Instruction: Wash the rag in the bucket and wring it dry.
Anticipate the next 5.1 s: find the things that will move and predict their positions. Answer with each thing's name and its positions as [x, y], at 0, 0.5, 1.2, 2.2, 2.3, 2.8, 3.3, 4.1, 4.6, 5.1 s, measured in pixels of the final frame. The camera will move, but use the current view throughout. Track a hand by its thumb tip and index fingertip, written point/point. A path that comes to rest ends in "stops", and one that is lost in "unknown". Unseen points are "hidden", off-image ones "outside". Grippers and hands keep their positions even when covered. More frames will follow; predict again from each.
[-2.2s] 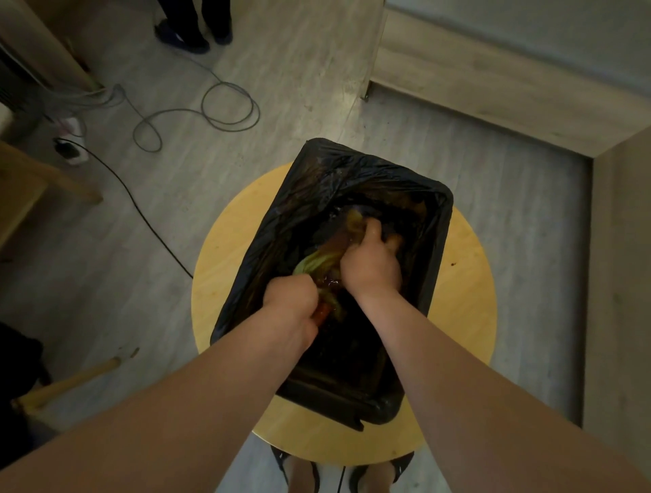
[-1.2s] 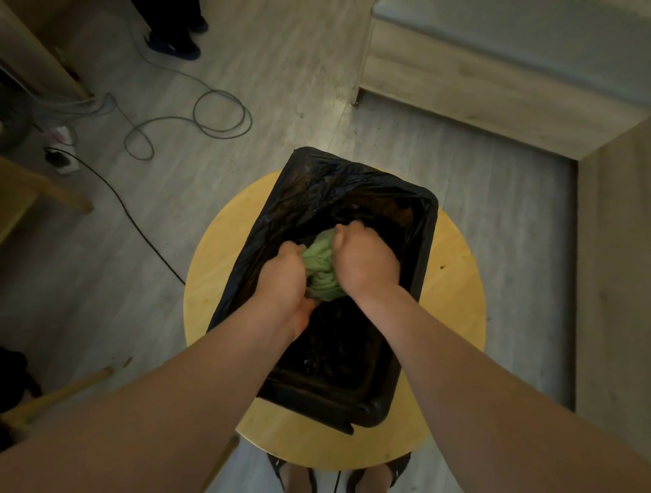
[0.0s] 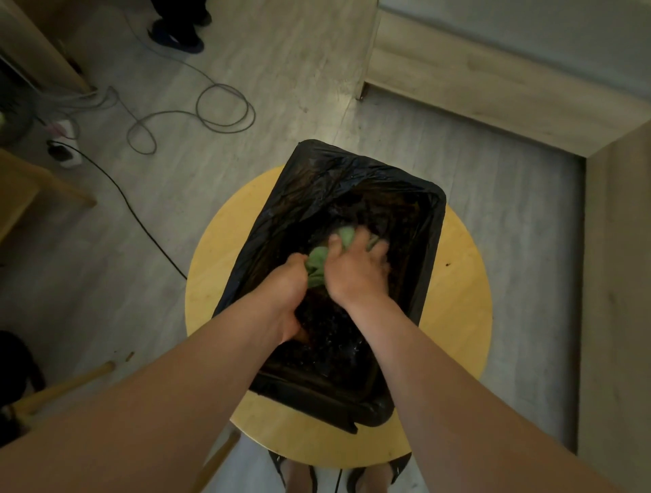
light green rag: [325, 259] [314, 250] [309, 276] [320, 268] [327, 265] [336, 254] [350, 256] [342, 258] [354, 258] [351, 256]
left hand: [301, 256]/[329, 273] [304, 262]/[309, 270] [309, 250]/[332, 260] [329, 300]/[313, 234] [330, 293]/[321, 251] [343, 274]/[337, 247] [345, 289]/[333, 243] [362, 295]/[364, 288] [326, 267]/[335, 238] [341, 270]/[333, 201]
right hand: [336, 236]/[355, 233] [299, 246]/[301, 295] [318, 252]/[313, 269] [326, 228]/[317, 257] [332, 219]/[322, 255] [351, 227]/[329, 241] [327, 206]/[322, 228] [347, 198]/[339, 225] [344, 215]/[339, 243] [338, 230]/[335, 239]

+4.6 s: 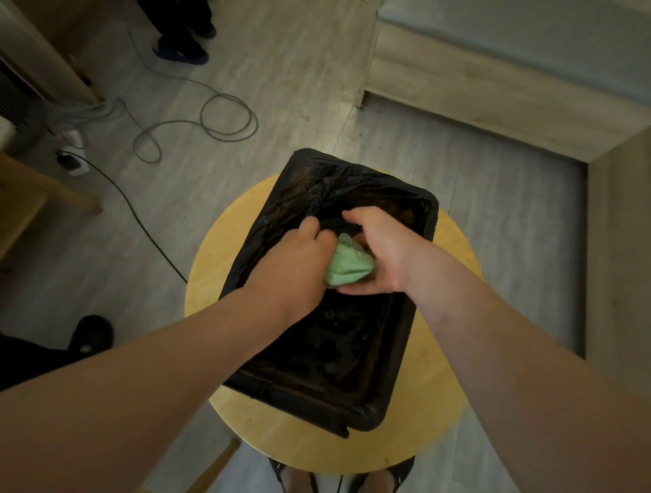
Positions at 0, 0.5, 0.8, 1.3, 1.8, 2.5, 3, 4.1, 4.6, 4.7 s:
light green rag: [348, 263] [345, 261] [332, 260] [339, 259] [346, 259] [336, 259] [345, 262] [332, 243] [341, 248] [338, 250]
left hand: [321, 272]/[329, 244] [336, 275]/[327, 208] [333, 284]/[317, 285] [325, 279]/[315, 271] [313, 253]/[328, 231] [316, 264]/[310, 268] [347, 282]/[334, 264] [311, 252]/[303, 260] [343, 276]/[331, 267] [339, 266]/[327, 248]
right hand: [338, 222]/[333, 249] [332, 236]/[329, 245] [345, 230]/[348, 248] [338, 231]/[328, 226] [335, 257]/[327, 267] [336, 263]/[350, 257] [357, 268]/[367, 264] [340, 229]/[346, 233] [349, 248]/[360, 240] [346, 254]/[360, 250]

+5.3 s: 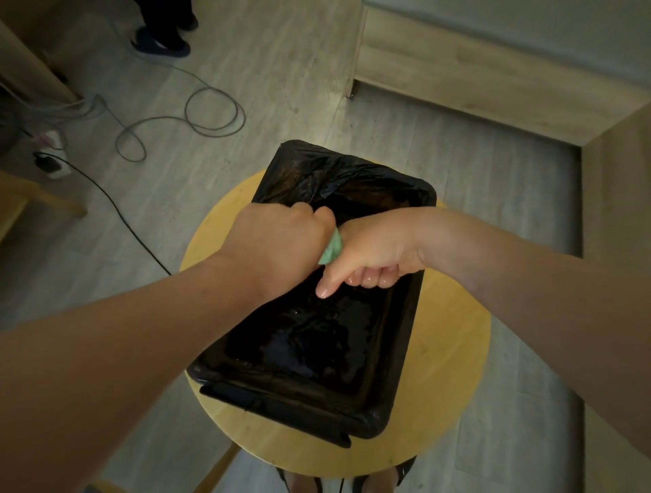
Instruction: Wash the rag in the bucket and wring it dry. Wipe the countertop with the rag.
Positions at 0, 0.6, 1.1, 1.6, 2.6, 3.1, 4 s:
light green rag: [332, 247] [332, 242] [319, 244] [352, 226] outside outside outside
left hand: [312, 251]/[307, 226] [319, 275]/[315, 263] [318, 283]/[305, 269] [353, 242]/[334, 207] outside outside outside
right hand: [324, 296]/[341, 277] [342, 230]/[350, 231] [332, 238]/[342, 233] [375, 228]/[367, 203] outside outside outside

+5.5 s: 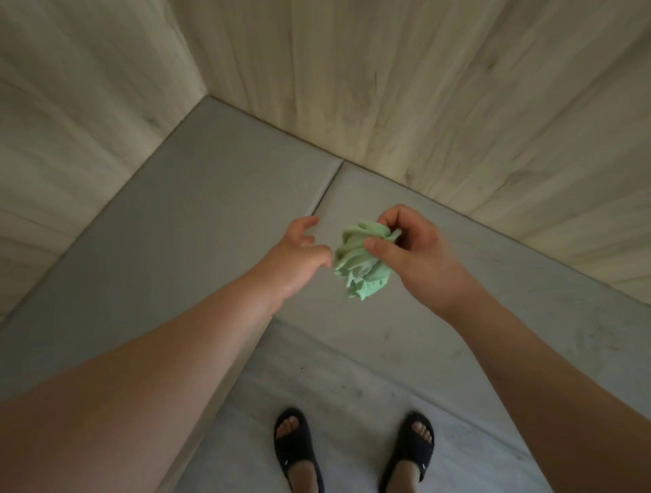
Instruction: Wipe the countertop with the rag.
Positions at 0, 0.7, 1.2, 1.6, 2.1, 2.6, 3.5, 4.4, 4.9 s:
light green rag: [363, 259] [299, 270] [295, 277] [293, 317] [296, 273] [311, 263] [275, 197] [342, 209] [380, 202]
left hand: [335, 258]/[322, 218] [313, 264]/[289, 252] [275, 249]/[264, 247] [251, 270]/[252, 275] [245, 301]/[246, 294] [281, 281]/[282, 275] [261, 212]/[255, 186] [310, 210]/[312, 201] [335, 248]/[324, 217]
right hand: [367, 240]/[377, 239] [368, 276]/[371, 271] [333, 261]/[333, 261] [325, 274]/[321, 271] [268, 297]/[262, 267] [304, 283]/[306, 253] [275, 204]/[280, 178] [316, 218]/[321, 193] [374, 210]/[386, 190]

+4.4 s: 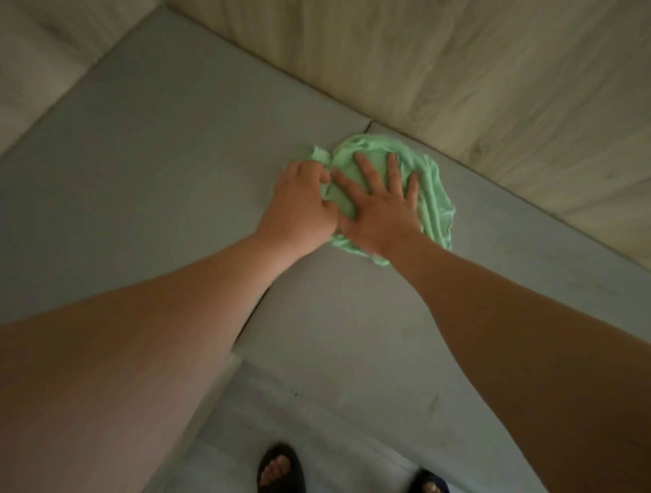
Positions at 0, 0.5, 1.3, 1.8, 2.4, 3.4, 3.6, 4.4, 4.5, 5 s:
light green rag: [371, 198] [428, 188] [456, 206] [427, 309] [436, 417] [573, 471] [595, 452] [542, 452] [543, 453] [549, 471]
left hand: [320, 198]/[324, 183] [357, 260]/[340, 210] [354, 261]/[356, 220] [332, 254]/[341, 229] [405, 450]/[405, 375] [566, 474]/[534, 450] [582, 408]/[559, 406] [497, 427]/[487, 448] [501, 407]/[496, 441] [482, 392]/[460, 395]
right hand: [328, 210]/[337, 169] [419, 201]/[439, 169] [416, 206]/[432, 173] [370, 335]/[382, 287] [427, 469]/[421, 423] [641, 471]/[639, 463] outside [559, 455]/[566, 450] [527, 458]/[539, 454] outside

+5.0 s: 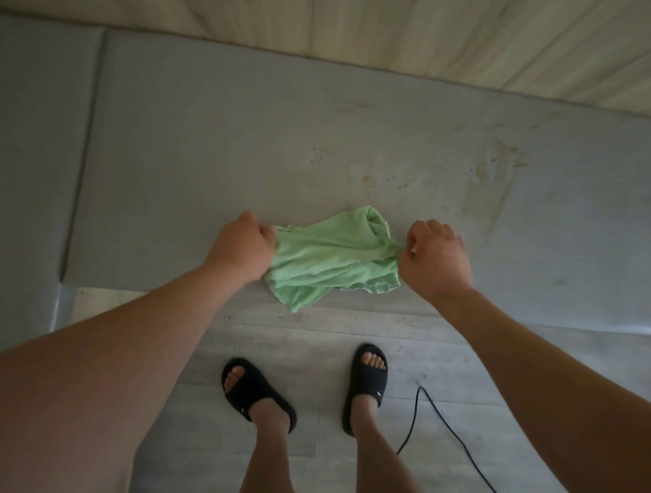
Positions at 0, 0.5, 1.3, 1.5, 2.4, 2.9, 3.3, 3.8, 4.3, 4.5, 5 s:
light green rag: [334, 257] [319, 247] [315, 96] [393, 112] [396, 129] [397, 227] [422, 289] [457, 267] [460, 160] [459, 126] [546, 131]
left hand: [268, 223]/[258, 234] [250, 212]/[254, 210] [305, 167]/[277, 129] [327, 155]/[286, 112] [329, 171]/[287, 122] [327, 172]/[289, 123] [374, 212]/[364, 182] [394, 206]/[381, 183] [409, 170]/[394, 128] [436, 178]/[397, 120] [461, 181]/[428, 117]
right hand: [416, 253]/[416, 251] [287, 255]/[295, 214] [291, 101]/[292, 67] [368, 108]/[383, 76] [362, 124]/[384, 89] [360, 230]/[384, 191] [390, 311]/[393, 269] [434, 282]/[464, 235] [439, 173]/[452, 123] [436, 138]/[442, 91] [522, 131]/[537, 103]

